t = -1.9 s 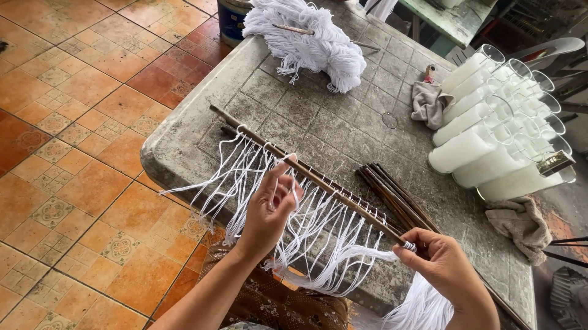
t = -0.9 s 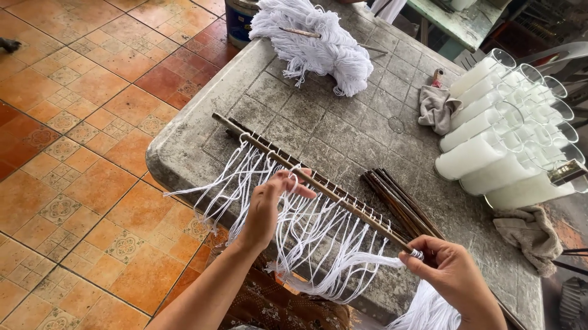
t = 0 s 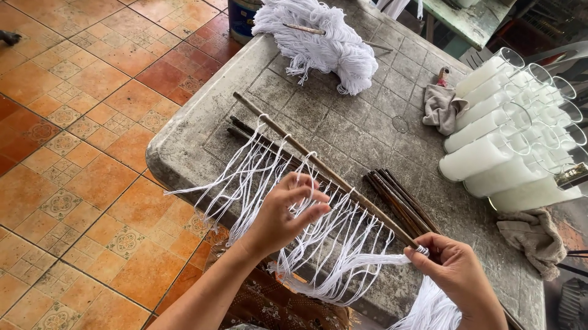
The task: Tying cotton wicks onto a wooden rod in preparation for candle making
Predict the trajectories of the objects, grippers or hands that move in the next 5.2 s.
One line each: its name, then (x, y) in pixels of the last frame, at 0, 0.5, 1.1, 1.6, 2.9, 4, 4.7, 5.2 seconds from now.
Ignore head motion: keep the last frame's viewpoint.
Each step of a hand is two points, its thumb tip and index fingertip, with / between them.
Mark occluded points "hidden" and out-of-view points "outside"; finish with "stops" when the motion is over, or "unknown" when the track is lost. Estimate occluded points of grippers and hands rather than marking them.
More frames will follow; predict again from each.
wooden rod with white wicks: (331, 175) (331, 179) (327, 188) (336, 178) (290, 167) (276, 167) (281, 168) (285, 164)
left hand: (319, 205)/(323, 204) (296, 181)/(291, 167) (300, 190)/(298, 175) (301, 193)/(301, 185) (228, 309)/(214, 308) (323, 230)/(326, 220) (320, 229)/(327, 226) (329, 239)/(333, 236)
right hand: (406, 255)/(407, 253) (406, 257)/(408, 257) (406, 260)/(408, 260) (414, 258)/(415, 256) (377, 245)/(382, 254) (364, 246)/(369, 247) (364, 248)/(367, 246) (368, 242)/(368, 238)

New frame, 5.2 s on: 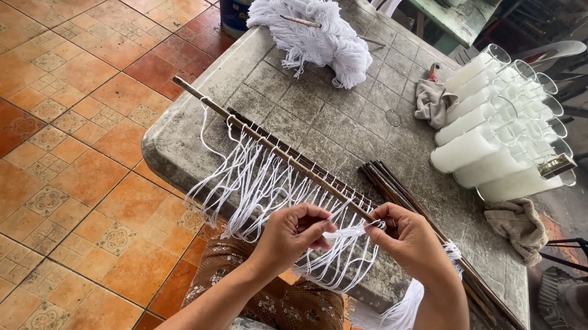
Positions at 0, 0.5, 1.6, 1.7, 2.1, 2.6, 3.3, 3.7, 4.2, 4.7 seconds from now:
wooden rod with white wicks: (282, 155) (280, 154) (289, 150) (295, 140) (272, 146) (284, 133) (268, 146) (276, 137) (265, 144) (274, 141)
left hand: (327, 228)/(330, 224) (322, 216)/(320, 231) (281, 237)/(275, 249) (260, 260)/(255, 270) (307, 260)/(296, 266) (355, 221)/(354, 223) (298, 189)/(310, 193) (294, 190)/(290, 175) (330, 217)/(334, 214) (291, 193)/(294, 183)
right hand: (365, 230)/(364, 226) (356, 231)/(354, 226) (370, 225)/(369, 218) (376, 224)/(375, 218) (361, 229)/(361, 223) (369, 236)/(370, 241) (350, 230)/(353, 234) (355, 228)/(356, 228) stops

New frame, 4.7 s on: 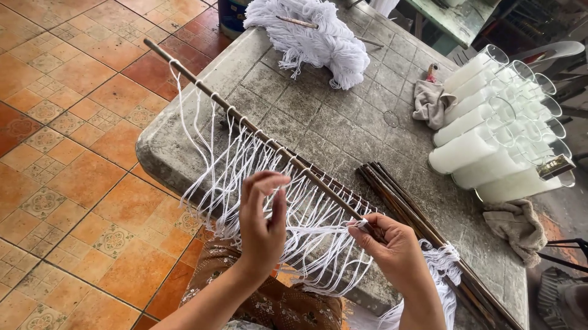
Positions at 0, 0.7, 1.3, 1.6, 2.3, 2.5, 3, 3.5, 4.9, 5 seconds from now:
wooden rod with white wicks: (271, 144) (270, 145) (270, 143) (269, 142) (264, 140) (273, 137) (269, 141) (266, 148) (283, 210) (320, 191)
left hand: (287, 197)/(291, 187) (295, 198)/(304, 188) (320, 230)/(326, 225) (327, 219)/(332, 218) (348, 238)/(351, 231) (340, 233)/(345, 235) (336, 232)/(343, 228) (323, 222)/(324, 240) (296, 204)/(331, 213) (306, 183)/(322, 182)
right hand: (350, 233)/(351, 232) (349, 233)/(350, 231) (348, 231)/(351, 232) (351, 232)/(352, 234) (350, 230)/(346, 222) (350, 228)/(348, 219) (347, 229)/(350, 231) (345, 235)/(353, 238) (490, 313)/(461, 304) (469, 284)/(445, 278)

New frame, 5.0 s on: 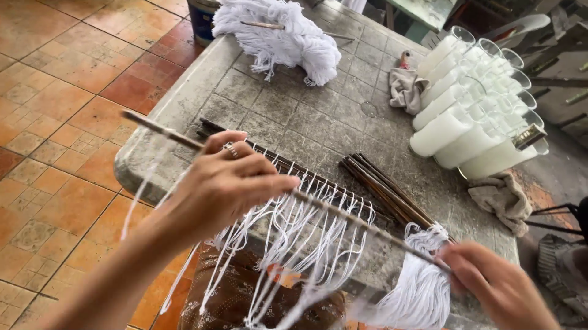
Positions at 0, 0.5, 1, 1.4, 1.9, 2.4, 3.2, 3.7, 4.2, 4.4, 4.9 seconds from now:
wooden rod with white wicks: (299, 194) (300, 167) (299, 168) (297, 167) (292, 166) (299, 173) stops
wooden rod with white wicks: hidden hidden hidden hidden hidden hidden (427, 203) (335, 115) (265, 141) (269, 145) (266, 147)
left hand: (280, 190)/(293, 186) (292, 163)/(292, 158) (288, 164)/(289, 160) (288, 165)/(292, 159) (261, 149)/(245, 125) (372, 217)/(381, 208) (445, 222)/(438, 214) outside (359, 258)/(360, 245) (350, 260)/(351, 253) (347, 254)/(350, 252)
right hand: (453, 267)/(432, 264) (340, 187)/(343, 177) (376, 201)/(371, 193) (369, 211)/(365, 196) (330, 210)/(343, 185) (392, 218)/(396, 202) (509, 303)/(515, 280) (431, 242)/(421, 226) (366, 253)/(364, 242) (359, 253)/(359, 254) (352, 250)/(350, 248)

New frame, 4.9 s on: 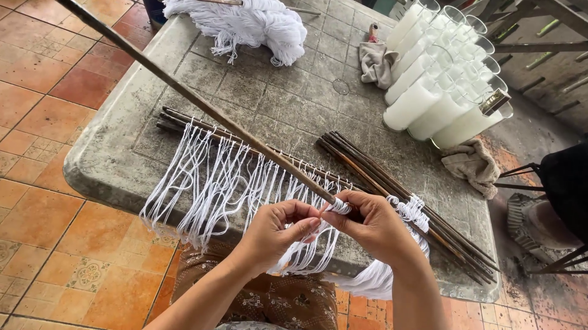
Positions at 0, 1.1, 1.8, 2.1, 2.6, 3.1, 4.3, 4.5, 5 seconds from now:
wooden rod with white wicks: (222, 119) (231, 150) (235, 162) (251, 170) (282, 185) (295, 190) (287, 145) (248, 147) (247, 154)
left hand: (318, 223)/(322, 221) (250, 179)/(259, 180) (291, 206)/(302, 214) (222, 171)/(239, 186) (167, 161)/(202, 167) (157, 155)/(187, 164) (229, 317)/(207, 317) (320, 249)/(316, 241) (315, 219)/(323, 217)
right hand: (322, 218)/(321, 216) (328, 224)/(332, 233) (327, 229)/(332, 227) (335, 231)/(341, 226) (361, 240)/(360, 233) (373, 243)/(375, 236) (365, 220)/(368, 226) (342, 223)/(344, 227) (339, 226)/(348, 231)

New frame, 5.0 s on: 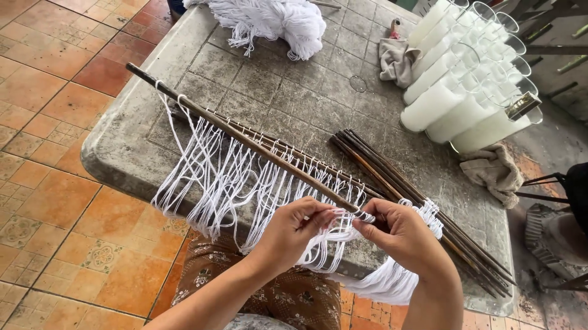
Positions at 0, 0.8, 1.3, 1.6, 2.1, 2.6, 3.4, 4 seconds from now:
wooden rod with white wicks: (262, 149) (272, 150) (276, 159) (286, 161) (292, 164) (291, 147) (262, 143) (264, 147)
left hand: (328, 220)/(336, 218) (313, 221)/(317, 214) (310, 214)/(289, 171) (267, 181)/(265, 164) (207, 156)/(227, 141) (257, 226)/(249, 238) (352, 229)/(357, 224) (339, 216)/(337, 221)
right hand: (352, 228)/(362, 234) (358, 223)/(364, 228) (357, 225)/(363, 230) (360, 225)/(366, 231) (372, 230)/(374, 231) (370, 223)/(371, 222) (357, 224)/(360, 224) (355, 224)/(357, 223)

